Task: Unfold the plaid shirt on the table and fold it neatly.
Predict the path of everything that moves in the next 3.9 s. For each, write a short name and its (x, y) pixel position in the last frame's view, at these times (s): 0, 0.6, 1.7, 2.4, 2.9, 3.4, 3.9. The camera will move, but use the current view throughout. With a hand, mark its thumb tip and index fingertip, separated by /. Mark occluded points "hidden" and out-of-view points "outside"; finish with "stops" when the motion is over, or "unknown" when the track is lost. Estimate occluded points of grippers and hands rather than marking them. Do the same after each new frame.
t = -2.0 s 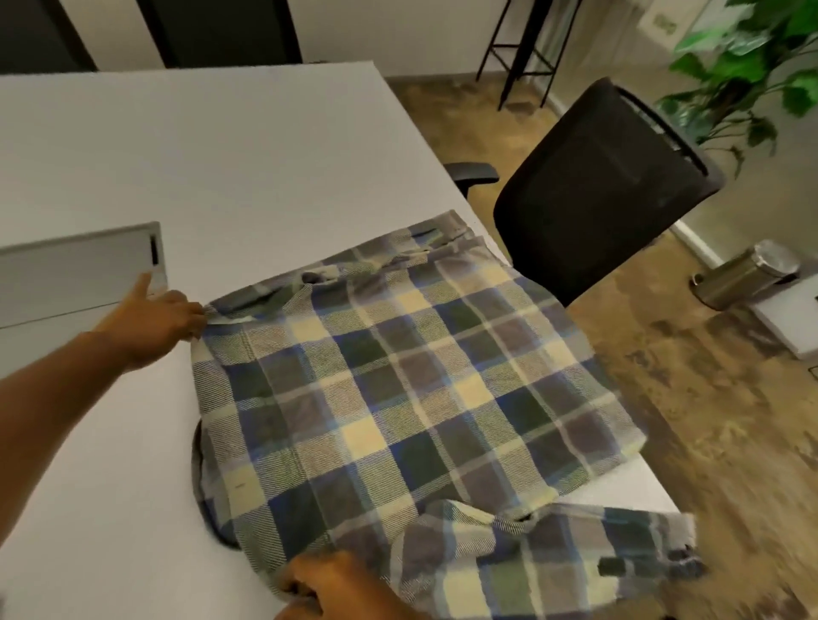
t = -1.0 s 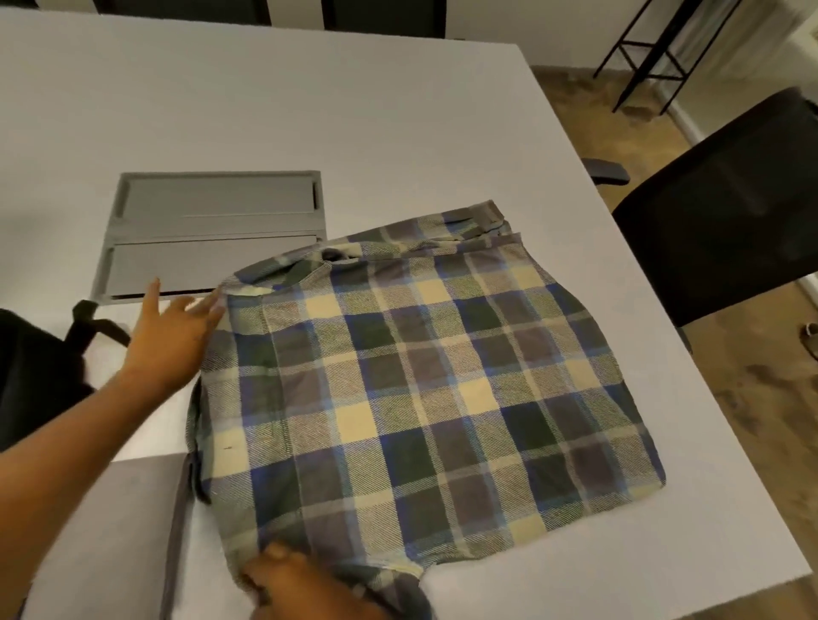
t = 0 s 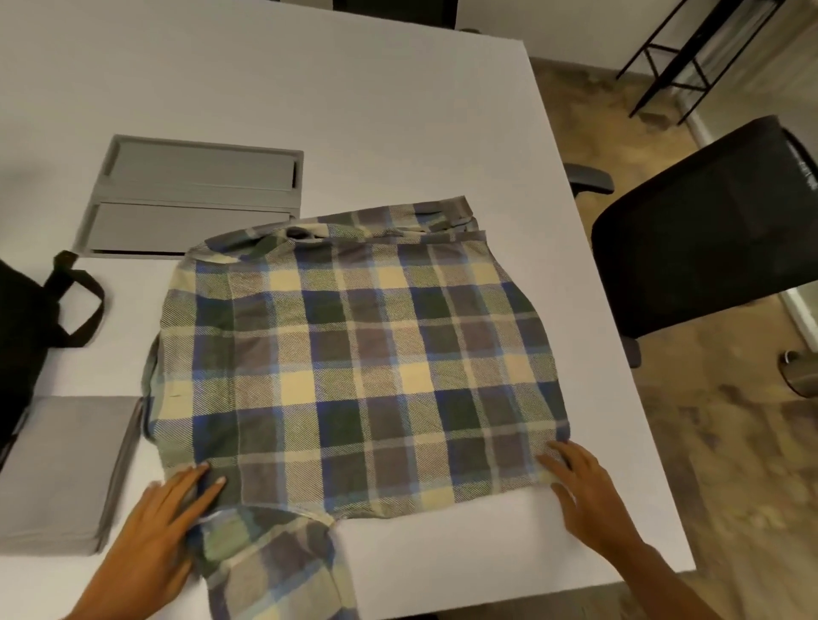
plaid shirt: (364, 377) (366, 378) (371, 397) (368, 395) (361, 382) (362, 383) (368, 380)
left hand: (193, 540)/(212, 485) (155, 550)/(210, 487) unknown
right hand: (549, 490)/(542, 457) (557, 468)/(553, 453) (568, 504)/(556, 474) (579, 420)/(570, 414) (547, 378)/(543, 382) (542, 385)/(553, 382) (517, 415)/(525, 401)

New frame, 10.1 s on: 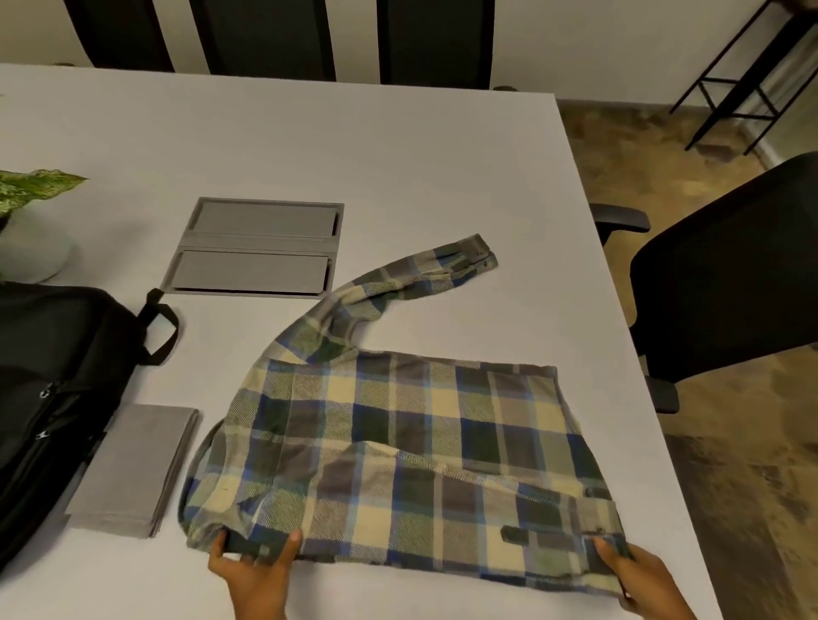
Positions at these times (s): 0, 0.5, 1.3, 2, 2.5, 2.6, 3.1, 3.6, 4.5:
plaid shirt: (403, 460) (399, 471) (401, 461) (398, 460) (392, 485) (392, 492) (380, 501) (386, 496) (362, 476)
right hand: (596, 548)/(600, 563) (601, 569)/(621, 597) (538, 394)/(543, 388) (555, 395)/(559, 395) (588, 488)/(585, 464) (580, 499)/(581, 488) (572, 528)/(567, 514) (514, 442)/(517, 424) (409, 294)/(416, 299)

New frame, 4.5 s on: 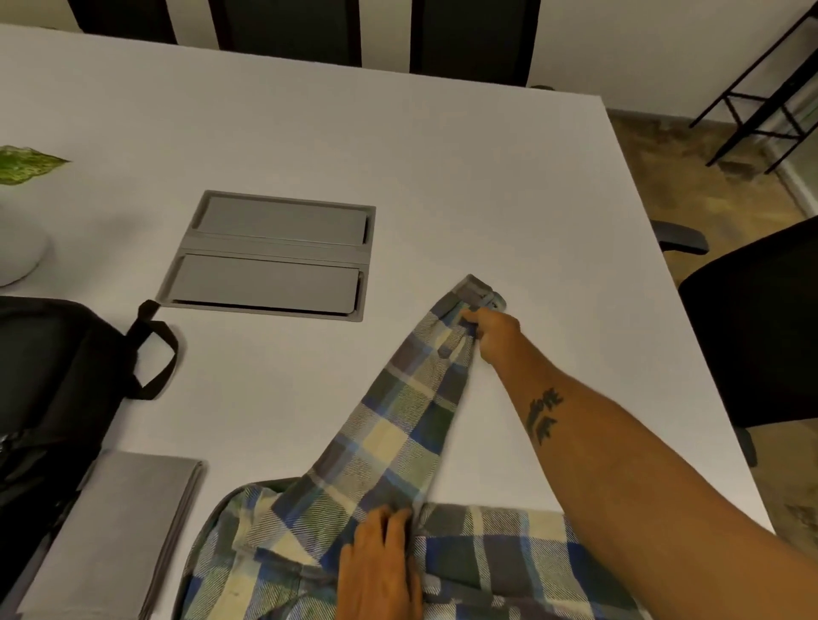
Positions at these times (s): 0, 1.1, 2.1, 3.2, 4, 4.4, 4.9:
plaid shirt: (415, 562) (457, 609) (449, 608) (433, 602) (445, 608) outside outside
left hand: (427, 574)/(420, 531) outside/(407, 570) outside/(405, 588) (520, 592)/(472, 509) outside/(565, 539) (606, 610)/(559, 537) outside/(500, 543)
right hand: (458, 319)/(463, 324) (727, 577)/(756, 563) (698, 617)/outside (703, 613)/(773, 609) (731, 619)/(717, 600) outside/(733, 606) (501, 567)/(508, 547)

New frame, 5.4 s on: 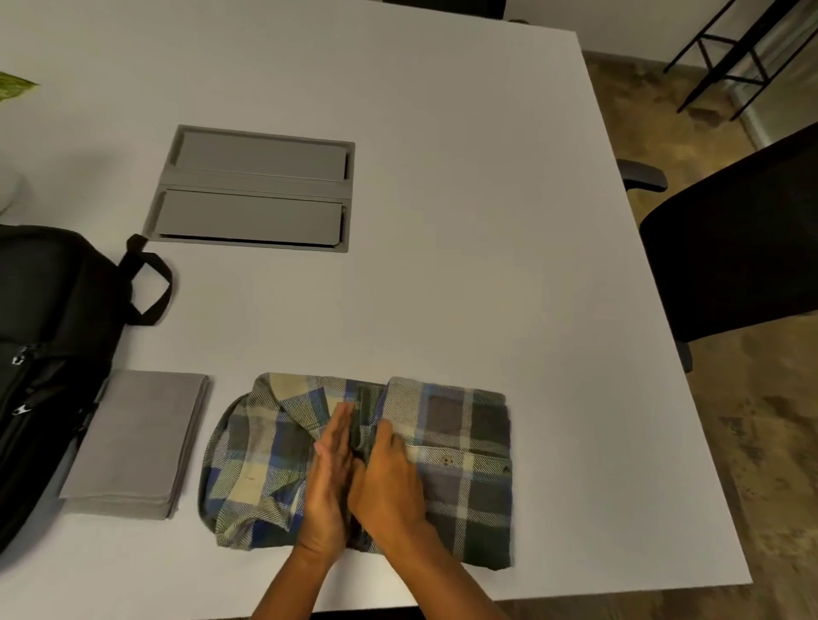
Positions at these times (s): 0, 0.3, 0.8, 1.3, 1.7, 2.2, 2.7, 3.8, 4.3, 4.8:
plaid shirt: (364, 467) (364, 465) (362, 466) (353, 469) (277, 456) (247, 455) (263, 453) (266, 464) (371, 404) (442, 398)
left hand: (326, 433)/(342, 408) (368, 423)/(356, 384) (390, 418)/(367, 384) (344, 415)/(353, 387) (196, 410)/(254, 394) (211, 445)/(180, 396) (249, 420)/(246, 379) (230, 456)/(192, 430) (336, 421)/(371, 396) (414, 448)/(438, 432)
right hand: (356, 452)/(382, 410) (401, 450)/(399, 431) (476, 454)/(501, 456) (424, 461)/(449, 429) (215, 468)/(286, 411) (272, 454)/(305, 410) (242, 448)/(281, 393) (273, 467)/(293, 437) (338, 437)/(370, 383) (422, 488)/(426, 432)

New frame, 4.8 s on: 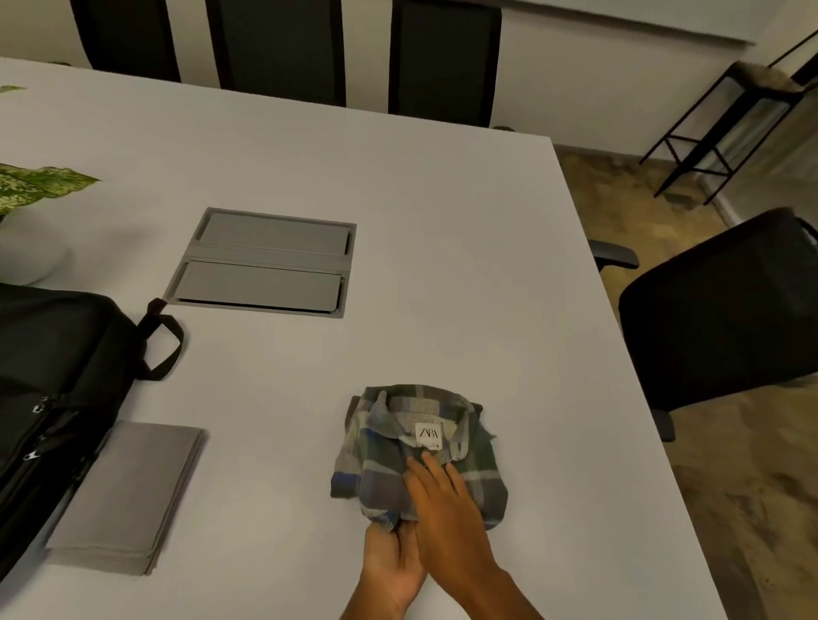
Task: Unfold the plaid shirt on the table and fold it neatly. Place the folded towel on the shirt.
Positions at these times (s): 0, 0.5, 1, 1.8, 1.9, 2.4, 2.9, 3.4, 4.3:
plaid shirt: (419, 458) (410, 484) (410, 484) (410, 484) (410, 484) (410, 484) (410, 484) (410, 484) (439, 482)
folded gray towel: (129, 495) (129, 495) (129, 495) (133, 486) (136, 488) (162, 516) (236, 513) (392, 456) (439, 471)
left hand: (391, 508)/(415, 492) (386, 554)/(382, 511) (358, 554)/(340, 495) (165, 549)/(141, 506) (155, 555)/(142, 509) (191, 555)/(191, 529) (186, 509)/(187, 511) (376, 473)/(359, 435) (425, 488)/(384, 458)
right hand: (396, 550)/(402, 491) (400, 538)/(416, 479) (402, 529)/(424, 483) (196, 541)/(208, 506) (185, 535)/(199, 504) (167, 503)/(184, 508) (236, 503)/(256, 481) (414, 448)/(440, 428) (464, 482)/(504, 466)

